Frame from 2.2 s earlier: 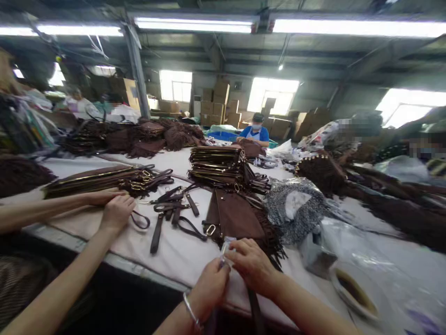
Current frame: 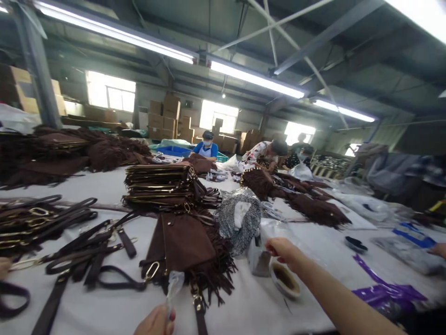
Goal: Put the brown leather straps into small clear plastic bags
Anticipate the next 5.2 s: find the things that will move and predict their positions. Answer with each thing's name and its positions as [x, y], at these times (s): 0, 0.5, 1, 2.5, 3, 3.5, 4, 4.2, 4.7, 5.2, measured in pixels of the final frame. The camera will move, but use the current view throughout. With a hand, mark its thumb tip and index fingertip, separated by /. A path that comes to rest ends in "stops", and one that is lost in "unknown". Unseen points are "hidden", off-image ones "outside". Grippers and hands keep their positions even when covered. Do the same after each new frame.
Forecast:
brown leather strap in clear plastic sleeve: hidden hidden hidden [166, 322] [169, 323] [167, 323] [163, 334] outside [167, 334] [193, 334]
right hand: [269, 234]/[269, 242] [268, 249]/[268, 255] [268, 276]/[268, 282] [176, 312]/[175, 321] [179, 314]/[177, 326] [179, 311]/[174, 325] [175, 325]/[171, 331] [173, 327]/[170, 330] [168, 321]/[173, 331] [181, 325]/[181, 320]

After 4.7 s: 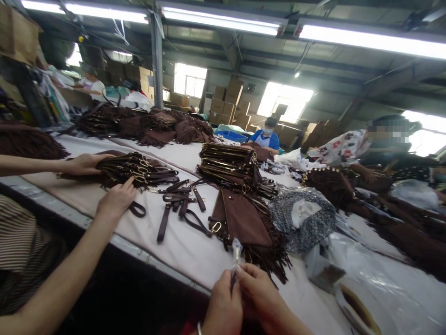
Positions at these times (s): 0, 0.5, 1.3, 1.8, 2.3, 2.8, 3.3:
brown leather strap in clear plastic sleeve: [233, 274] [255, 286] [248, 287] [241, 287] [238, 275] [237, 282] [239, 268]
left hand: [241, 277]/[244, 282] [243, 272]/[241, 279] [236, 269]/[237, 280] [234, 269]/[237, 275] [237, 267]/[239, 277] [238, 266]/[238, 277] [246, 268]/[247, 275]
right hand: [237, 266]/[237, 275] [246, 275]/[243, 271] [241, 272]/[240, 274] [246, 277]/[236, 272] [243, 275]/[239, 281] [245, 282]/[238, 265] [247, 282]/[245, 251]

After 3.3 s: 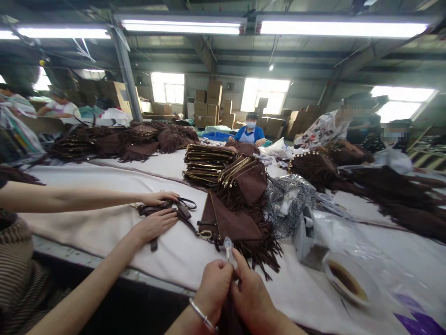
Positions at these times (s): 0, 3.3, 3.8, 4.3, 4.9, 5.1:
brown leather strap in clear plastic sleeve: [231, 266] [270, 250] stops
small clear plastic bag: hidden hidden [372, 250] [321, 276] [237, 270] [238, 270]
right hand: [234, 278]/[232, 249] [358, 249]/[355, 242] [356, 248]/[359, 246] [329, 279]/[318, 266] [241, 250]/[240, 257] [241, 249]/[243, 261]

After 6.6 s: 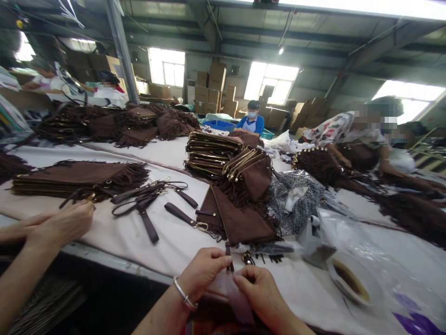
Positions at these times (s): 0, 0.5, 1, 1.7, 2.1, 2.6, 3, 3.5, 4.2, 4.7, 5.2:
small clear plastic bag: [238, 296] [231, 297] [237, 298] [236, 299] [236, 299] [238, 304] stops
left hand: [233, 258]/[227, 268] [232, 258]/[226, 267] [228, 255]/[222, 263] [236, 256]/[228, 264] [234, 255]/[226, 263] [231, 260]/[228, 256] [226, 258]/[226, 265] [230, 258]/[226, 268] [227, 261]/[223, 270] [233, 257]/[227, 262] [235, 260]/[232, 270]
right hand: [237, 277]/[237, 288] [231, 273]/[234, 283] [237, 280]/[234, 284] [238, 281]/[234, 282] [237, 280]/[233, 284] [242, 285]/[237, 291] stops

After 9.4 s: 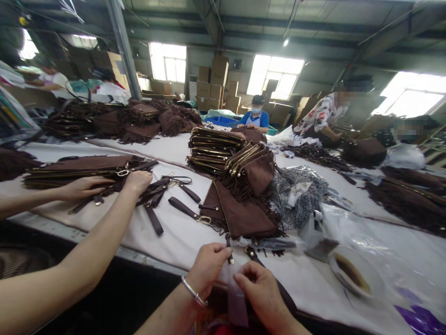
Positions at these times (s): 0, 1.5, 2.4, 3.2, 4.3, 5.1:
small clear plastic bag: [236, 295] [228, 242] [240, 242] [240, 256] [243, 256] [251, 258]
left hand: [234, 249]/[232, 258] [221, 230]/[220, 242] [231, 235]/[231, 245] [242, 238]/[243, 266] [247, 255]/[241, 265] [246, 256]/[242, 269]
right hand: [238, 276]/[240, 281] [222, 242]/[227, 252] [252, 249]/[245, 244] [247, 258]/[246, 264] [247, 256]/[250, 263] [348, 223]/[342, 229]

